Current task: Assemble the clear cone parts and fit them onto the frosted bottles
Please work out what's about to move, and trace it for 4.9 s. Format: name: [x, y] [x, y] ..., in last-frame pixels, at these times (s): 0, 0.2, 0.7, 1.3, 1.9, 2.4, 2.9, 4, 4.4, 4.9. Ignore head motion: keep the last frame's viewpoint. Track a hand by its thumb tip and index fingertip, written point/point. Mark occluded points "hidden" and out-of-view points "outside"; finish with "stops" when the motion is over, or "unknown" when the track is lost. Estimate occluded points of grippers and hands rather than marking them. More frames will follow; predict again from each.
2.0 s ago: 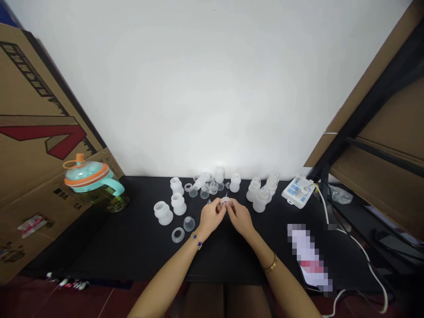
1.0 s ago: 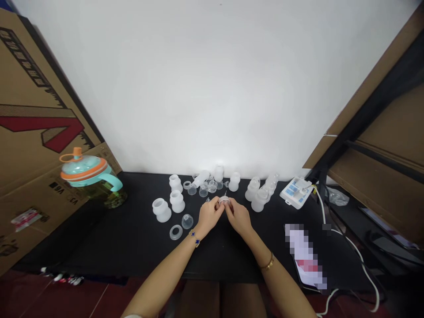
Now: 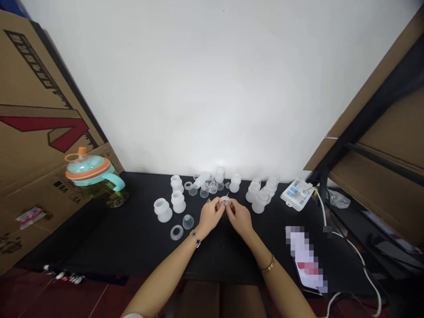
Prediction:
left hand: [224, 202]/[222, 209] [224, 202]/[222, 210] [224, 202]/[222, 210] [223, 202]/[221, 210] [227, 202]/[225, 209] [225, 199]/[227, 197] [225, 200]/[227, 198] [226, 201]/[227, 201] stops

